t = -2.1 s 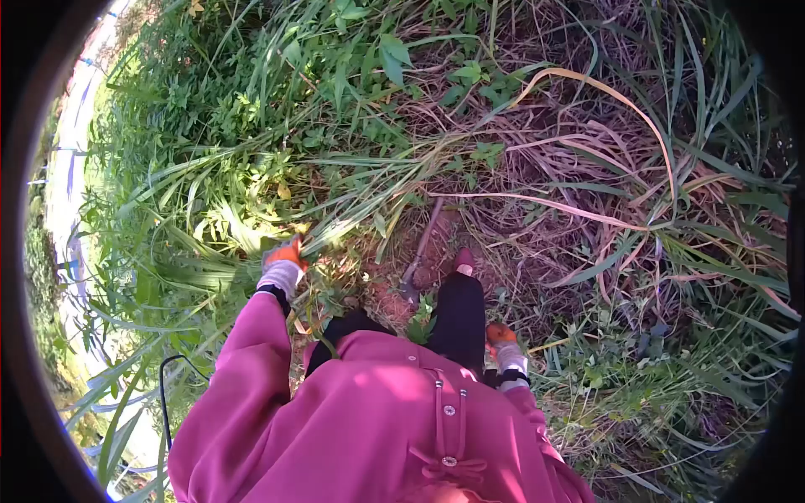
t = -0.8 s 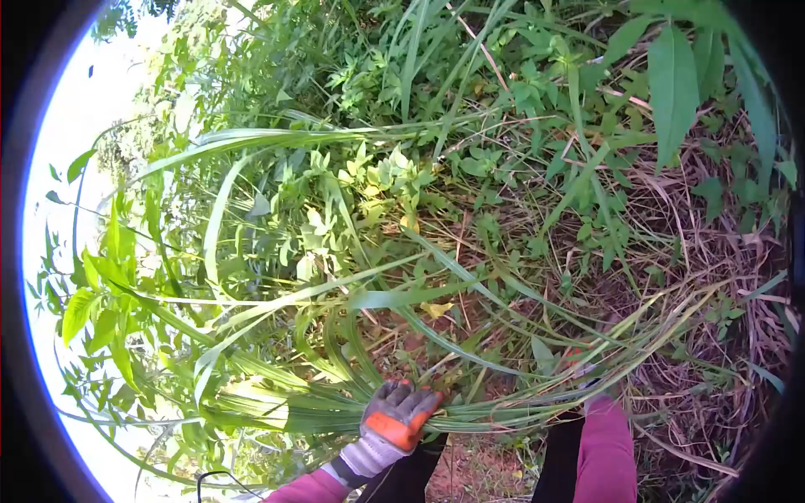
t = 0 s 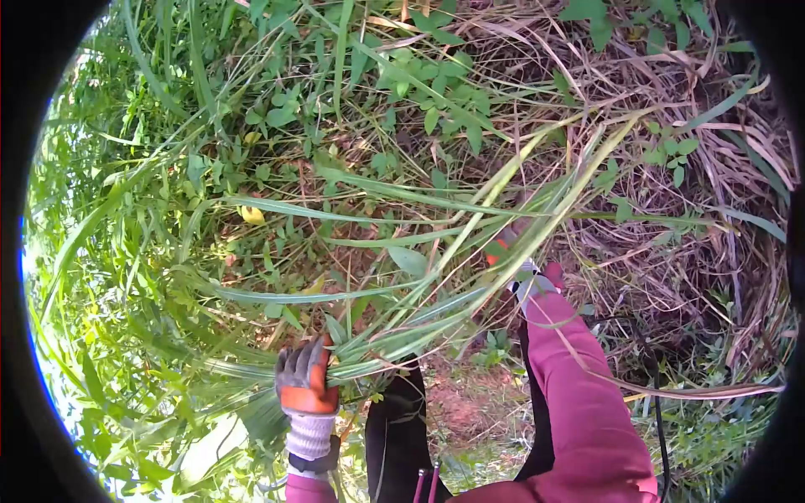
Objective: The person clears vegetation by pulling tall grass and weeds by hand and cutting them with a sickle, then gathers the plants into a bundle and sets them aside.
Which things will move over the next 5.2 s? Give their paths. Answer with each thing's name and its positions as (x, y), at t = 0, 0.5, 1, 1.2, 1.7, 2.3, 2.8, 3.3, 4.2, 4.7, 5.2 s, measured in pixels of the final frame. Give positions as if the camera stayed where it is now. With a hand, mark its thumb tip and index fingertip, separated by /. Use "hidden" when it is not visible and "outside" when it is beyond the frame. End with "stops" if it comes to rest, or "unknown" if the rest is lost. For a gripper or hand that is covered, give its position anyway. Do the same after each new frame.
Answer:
sickle with wooden handle: hidden (480, 373) (561, 499) (600, 486) (667, 442) hidden (781, 205) hidden (772, 189) (749, 134) hidden
bundle of long green grass: (371, 350) (391, 332) (344, 378) (344, 380) (348, 347) (380, 392) outside hidden hidden (438, 204) (394, 83)
left hand: (330, 370)/(325, 339) (344, 384)/(338, 353) (308, 417)/(305, 391) (306, 414)/(301, 382) (297, 430)/(284, 399) (318, 495)/(246, 466) unknown
right hand: (494, 254)/(496, 248) (513, 339)/(513, 330) (609, 418)/(615, 405) (618, 435)/(623, 428) (614, 439)/(622, 431) (789, 297)/(781, 282) (702, 247)/(705, 258) (742, 260)/(727, 259) (697, 264)/(693, 267) (683, 262)/(678, 254) (770, 194)/(763, 183)

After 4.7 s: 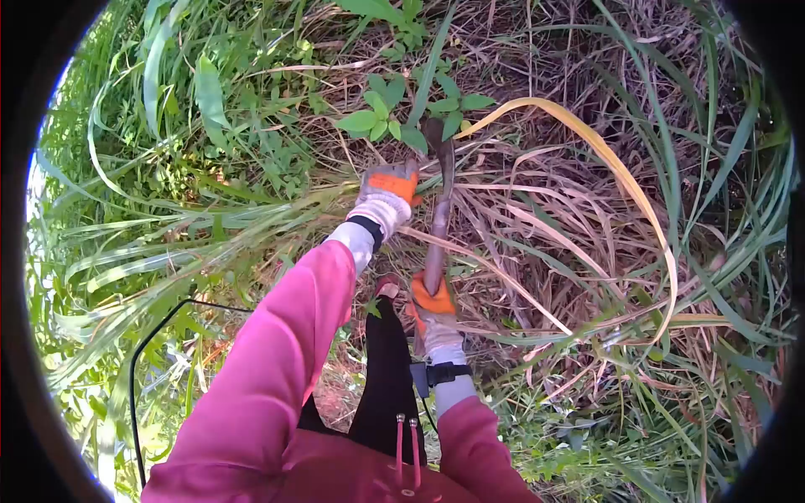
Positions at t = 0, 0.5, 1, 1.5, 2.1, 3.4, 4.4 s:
sickle with wooden handle: (443, 201) (591, 251) (492, 209) (439, 235) (446, 235) (464, 249) (393, 248)
bundle of long green grass: (258, 226) (255, 165) (245, 164) (268, 161) (253, 170) (272, 173) (217, 183)
left hand: (420, 198)/(409, 168) (419, 187)/(409, 184) (408, 214)/(397, 210) (402, 215)/(389, 214) (394, 217)/(379, 216) (403, 211)/(392, 204) (306, 222)/(292, 217)
right hand: (415, 282)/(421, 278) (488, 243)/(493, 235) (441, 276)/(449, 273) (387, 285)/(390, 284) (387, 283)/(391, 283) (408, 274)/(410, 274) (364, 303)/(370, 298)

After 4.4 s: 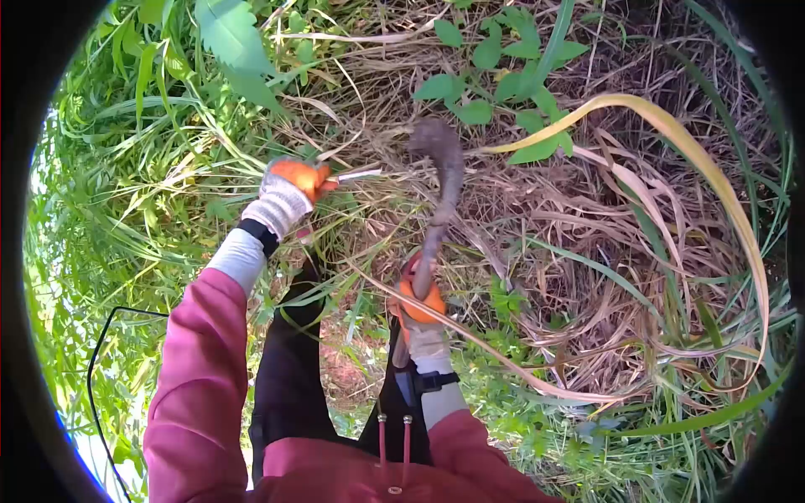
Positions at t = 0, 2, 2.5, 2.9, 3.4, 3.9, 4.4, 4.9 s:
sickle with wooden handle: (440, 220) (496, 165) outside (507, 337) (717, 69) (515, 441) (460, 280) (554, 358)
bundle of long green grass: (220, 138) (306, 188) (303, 205) (302, 217) (286, 216) (283, 227) (261, 184) (280, 98)
long dry stalk with withered leaves: hidden (353, 331) (353, 331) (353, 331) (353, 331) (353, 331) (523, 468) outside
left hand: (335, 185)/(316, 178) (410, 212)/(411, 211) (389, 240)/(387, 241) (385, 250)/(383, 251) (374, 236)/(372, 239) (361, 268)/(358, 265) (360, 251)/(356, 246) (361, 274)/(356, 246)
right hand: (402, 285)/(409, 279) (509, 253)/(526, 247) (417, 139)/(424, 122) (519, 385)/(530, 380) (619, 126)/(630, 111) (503, 444)/(507, 446) (468, 369)/(500, 356) (522, 437)/(556, 426)

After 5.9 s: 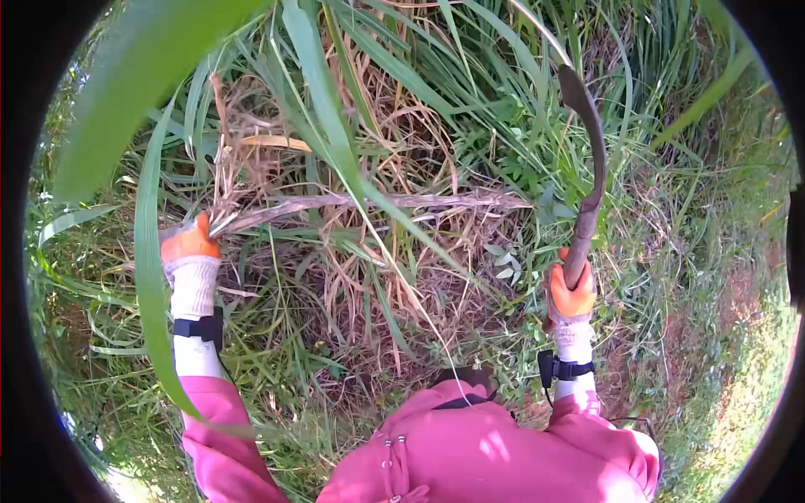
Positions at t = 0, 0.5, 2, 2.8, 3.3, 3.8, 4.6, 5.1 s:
sickle with wooden handle: (589, 201) (587, 202) (312, 192) (343, 149) (365, 296) (385, 344) (240, 376) (269, 364)
long dry stalk with withered leaves: (340, 201) (361, 62) (238, 223) hidden hidden hidden hidden hidden
bunch of leafy weeds: hidden hidden (230, 436) (230, 436) (230, 436) (230, 436) (235, 395) (270, 409)
left hand: (210, 235)/(206, 216) (192, 94)/(216, 52) (359, 428)/(338, 417) (428, 465)/(425, 466) (334, 430)/(308, 421) (256, 426)/(233, 439) (267, 388)/(269, 383) (304, 408)/(310, 412)
right hand: (555, 266)/(569, 250) (534, 276)/(546, 261) (357, 163)/(356, 148) (373, 157)/(378, 139) (399, 312)/(395, 283) (413, 357)/(410, 325) (276, 382)/(273, 370) (302, 375)/(305, 370)

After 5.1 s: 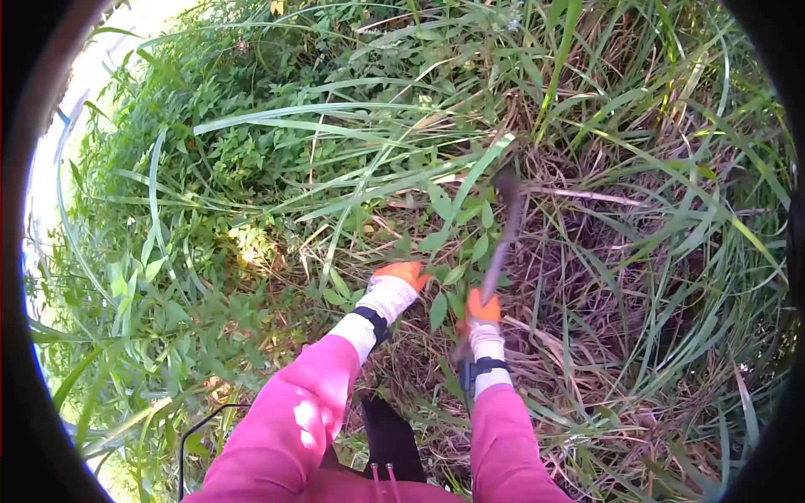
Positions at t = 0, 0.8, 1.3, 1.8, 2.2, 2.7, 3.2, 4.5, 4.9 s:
sickle with wooden handle: (503, 245) (495, 277) (537, 251) (495, 263) (405, 320) (465, 225) (455, 366) (447, 269) (415, 366)
bunch of leafy weeds: (453, 245) (323, 334) (333, 320) (350, 344) (340, 339) (339, 342) (341, 352) (351, 351) hidden
handful of dry grass: hidden (426, 251) (426, 251) (426, 251) (384, 260) (402, 255) (402, 255) (401, 265) (385, 287)
left hand: (427, 279)/(414, 275) (303, 365)/(295, 363) (318, 375)/(310, 346) (315, 408)/(318, 386) (317, 398)/(319, 385) (316, 396)/(317, 383) (320, 397)/(319, 384) (324, 402)/(326, 383) (405, 334)/(436, 302)
right hand: (478, 296)/(480, 299) (470, 336)/(472, 337) (479, 275)/(476, 274) (452, 308)/(452, 310) (379, 347)/(382, 348) (445, 266)/(456, 270) (435, 398)/(450, 403) (435, 311)/(439, 318) (397, 420)/(402, 423)

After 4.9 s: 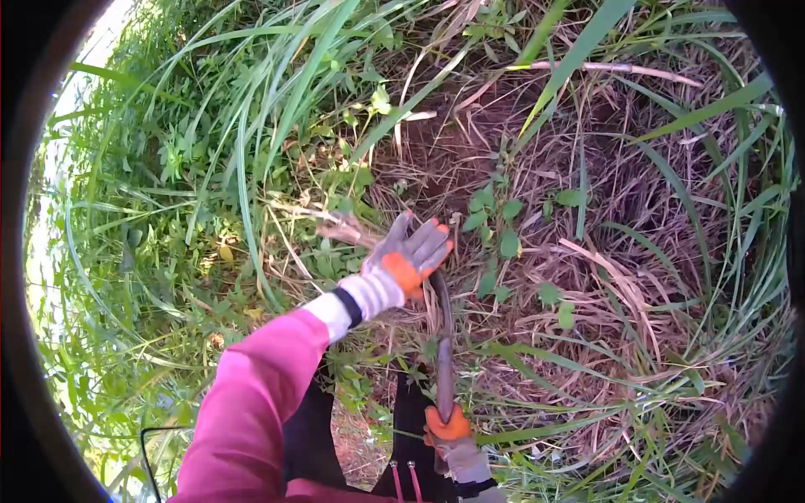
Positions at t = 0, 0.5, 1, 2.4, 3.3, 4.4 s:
sickle with wooden handle: (443, 333) (446, 275) (410, 154) (473, 168) (503, 327) (382, 199)
handful of dry grass: (371, 241) (359, 304) (354, 303) (378, 294) (348, 320) (339, 317)
left hand: (417, 298)/(450, 246) (394, 319)/(379, 307) (397, 316)/(386, 306) (399, 306)/(389, 296) (369, 324)/(359, 325) (371, 318)/(357, 322)
right hand: (429, 410)/(437, 410) (438, 353)/(445, 352) (413, 191)/(419, 200) (474, 276)/(489, 275) (499, 391)/(509, 391) (380, 249)/(386, 254)

